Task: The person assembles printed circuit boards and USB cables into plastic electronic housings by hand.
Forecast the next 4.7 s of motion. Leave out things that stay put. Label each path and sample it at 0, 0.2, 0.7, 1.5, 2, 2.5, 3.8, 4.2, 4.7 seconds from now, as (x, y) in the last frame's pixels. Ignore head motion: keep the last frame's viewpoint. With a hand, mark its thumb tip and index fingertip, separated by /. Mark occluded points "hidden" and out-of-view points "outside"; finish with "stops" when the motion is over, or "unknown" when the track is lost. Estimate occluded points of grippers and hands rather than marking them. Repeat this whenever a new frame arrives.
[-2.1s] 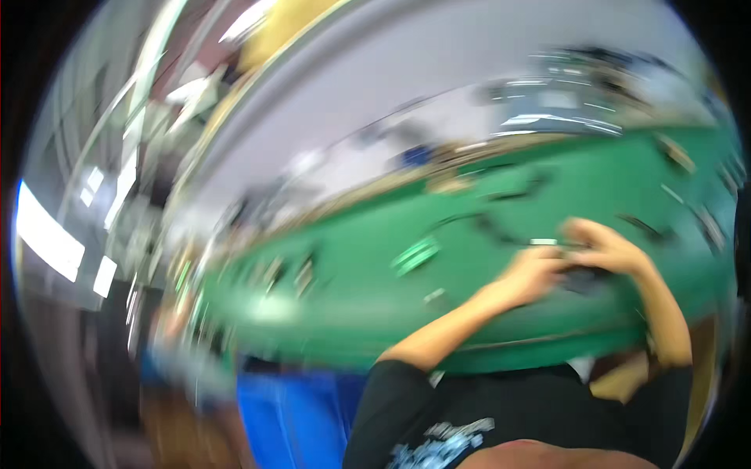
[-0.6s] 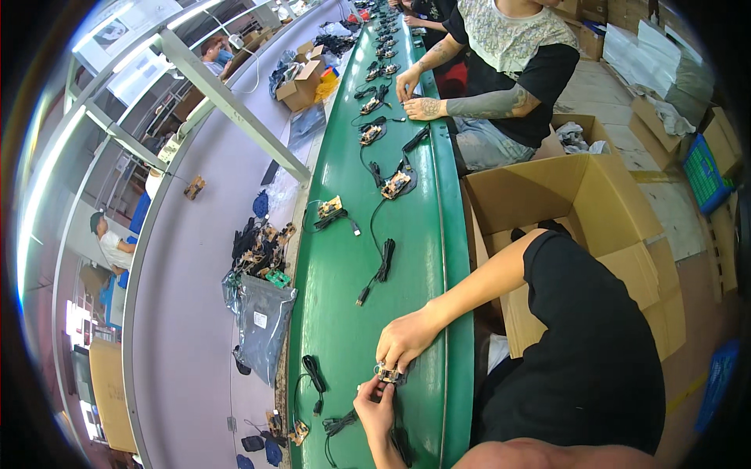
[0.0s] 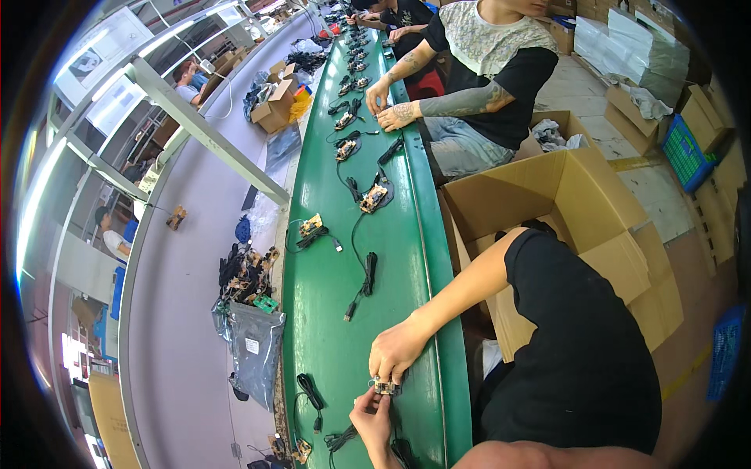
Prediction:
tan circuit board with black USB cable: (385, 387) (385, 386) (378, 387) (369, 386) (371, 396) (370, 392) (386, 415) (391, 415) (394, 415)
black plastic mouse base: (391, 388) (392, 386) (385, 388) (376, 388) (372, 399) (371, 396) (393, 417) (400, 418) (403, 420)
left hand: (386, 397)/(376, 385) (386, 395)/(375, 384) (385, 393)/(375, 381) (389, 384)/(381, 374) (392, 390)/(382, 376) (400, 379)/(380, 373) (413, 405)/(396, 398) (413, 402)/(396, 396) (417, 400)/(401, 399)
right hand: (400, 385)/(389, 381) (401, 383)/(390, 380) (395, 381)/(387, 377) (398, 367)/(389, 365) (406, 375)/(395, 374) (407, 371)/(390, 368) (408, 381)/(400, 376) (405, 381)/(399, 373) (411, 380)/(401, 374)

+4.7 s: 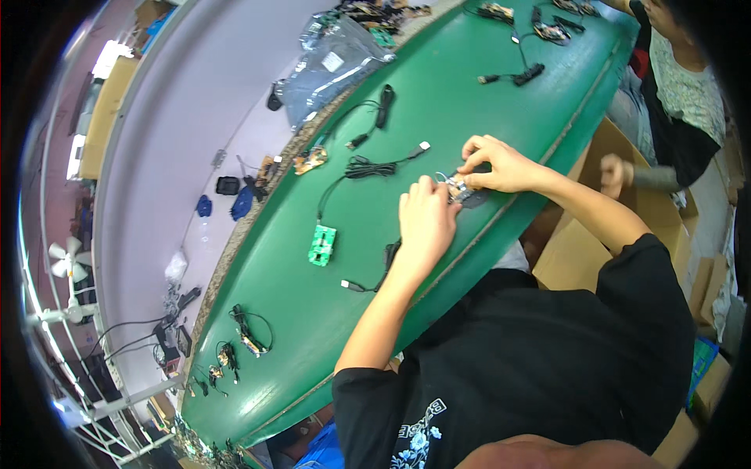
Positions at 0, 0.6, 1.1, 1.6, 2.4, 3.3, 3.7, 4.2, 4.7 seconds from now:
tan circuit board with black USB cable: (459, 186) (454, 196) (458, 134) stops
black plastic mouse base: (473, 195) (467, 207) (458, 146) stops
black plastic mouse base: (276, 96) (276, 96) (276, 96) (298, 72) (345, 295) (357, 267) (362, 255) (380, 270) (375, 266)
left hand: (456, 208)/(444, 193) (462, 198)/(449, 185) (307, 275)/(298, 269) (310, 254)/(311, 251) (351, 299)/(325, 283) (360, 252)/(344, 233) (375, 271)/(353, 245) (386, 293)/(362, 262) (378, 282)/(357, 255)
right hand: (470, 184)/(464, 172) (474, 185)/(463, 161) (482, 110)/(474, 89) (294, 67)/(294, 61) (278, 260)/(262, 260) (214, 177)/(222, 173) (374, 162)/(377, 154) (415, 229)/(414, 221) (383, 263)/(382, 257)

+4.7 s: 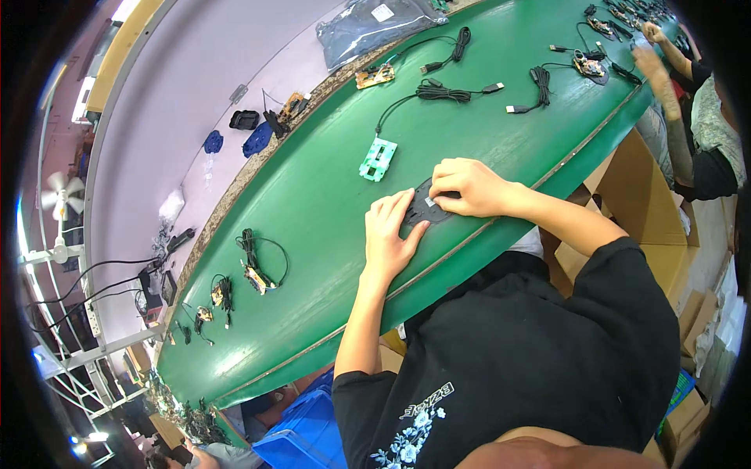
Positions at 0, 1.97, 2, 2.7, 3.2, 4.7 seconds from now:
green-backed tan circuit board with USB cable: (378, 159) (463, 251) (468, 251) (439, 180) (434, 178) (427, 164)
left hand: (426, 224)/(412, 189) (427, 263)/(426, 255) (429, 262)/(427, 253) (406, 208)/(405, 203) (416, 212)/(416, 207) (433, 198)/(438, 179)
right hand: (439, 202)/(439, 195) (472, 265)/(465, 228) (470, 269)/(458, 228) (432, 204)/(417, 178) (423, 193)/(418, 173) (433, 176)/(416, 157)

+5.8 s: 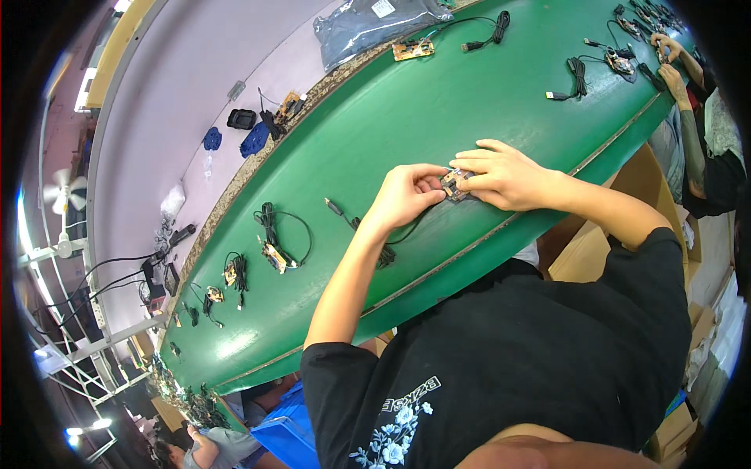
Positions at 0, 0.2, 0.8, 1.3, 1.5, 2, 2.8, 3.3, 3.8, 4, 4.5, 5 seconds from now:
green-backed tan circuit board with USB cable: (458, 184) (449, 191) (456, 200) (458, 200) (458, 200) (464, 195) (454, 190) (497, 141) (506, 132) (507, 132) (521, 127) (535, 128)
black plastic mouse base: (466, 189) (455, 197) (466, 206) (469, 210) (469, 209) (476, 203) (460, 193) (503, 144) (514, 136) (515, 136) (529, 131) (542, 132)
left hand: (442, 195)/(443, 172) (456, 207)/(443, 177) (449, 215)/(439, 193) (451, 219)/(441, 198) (450, 217)/(441, 198) (455, 214)/(445, 192) (438, 210)/(429, 184) (481, 158)/(468, 134) (490, 148)/(477, 127) (491, 148)/(479, 128) (503, 143)/(495, 121) (521, 138)/(512, 116)
right hand: (474, 195)/(459, 188) (463, 204)/(453, 192) (467, 208)/(450, 180) (480, 202)/(462, 188) (477, 201)/(462, 188) (475, 190)/(473, 178) (489, 196)/(479, 180) (574, 230)/(574, 221) (582, 221)/(584, 216) (580, 218)/(584, 216) (579, 209)/(582, 209) (583, 207)/(585, 207)

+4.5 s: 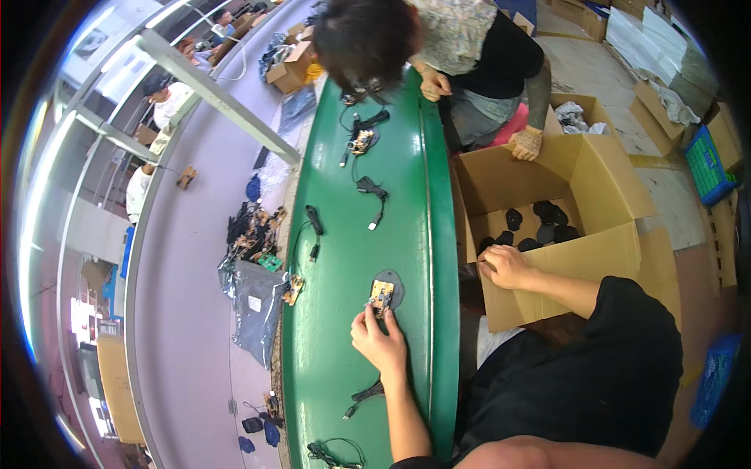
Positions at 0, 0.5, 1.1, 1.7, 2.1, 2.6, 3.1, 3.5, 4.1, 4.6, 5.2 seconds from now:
green-backed tan circuit board with USB cable: (381, 294) (390, 281) (361, 264) stops
black plastic mouse base: (388, 288) (396, 276) (368, 259) stops
bunch of black plastic mouse bases: (496, 243) (496, 243) (496, 243) (496, 243) (496, 243) (502, 272) (503, 285) (504, 285) (515, 291) hidden hidden
left hand: (388, 311)/(369, 306) (395, 293)/(376, 287) (452, 290)/(430, 271) (445, 325)/(426, 298) (443, 334)/(423, 307) (447, 338)/(426, 311) (446, 343)/(427, 316) (445, 346)/(427, 318) (464, 341)/(447, 312) (461, 339)/(442, 312) (457, 334)/(436, 310)
right hand: (481, 265)/(483, 262) (484, 258)/(486, 254) (469, 260)/(474, 254) (499, 280)/(494, 271) (508, 275)/(494, 254) (487, 298)/(480, 272) (494, 307)/(490, 293) (486, 283)/(498, 254) (500, 297)/(502, 268) (439, 305)/(430, 285) (465, 318)/(455, 297)

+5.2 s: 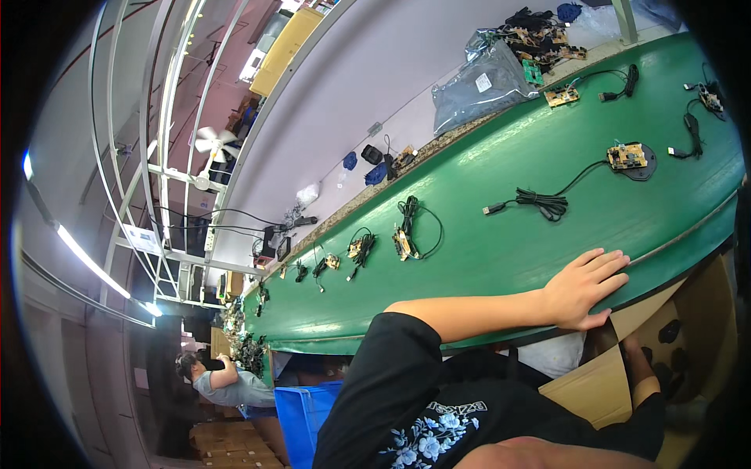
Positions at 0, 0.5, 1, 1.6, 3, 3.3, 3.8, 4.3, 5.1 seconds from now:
bunch of black plastic mouse bases: hidden (690, 359) (485, 117) (422, 94) stops
bunch of black plastic mouse bases: hidden hidden hidden hidden (601, 380) (596, 372) (588, 356) (590, 354) (607, 274)
left hand: (602, 313)/(623, 276) (615, 313)/(631, 278) (562, 334)/(579, 297) (465, 332)/(467, 301) (549, 319)/(582, 281) (547, 318)/(581, 279) (546, 322)/(582, 284) (548, 322)/(582, 285) (591, 318)/(610, 283)
right hand: (601, 312)/(617, 290) (678, 369)/(706, 353) (471, 115)/(475, 89) (445, 132)/(443, 109) (602, 385)/(629, 355) (591, 394)/(612, 369) (575, 363)/(603, 343) (578, 352)/(594, 342) (593, 300)/(620, 247)

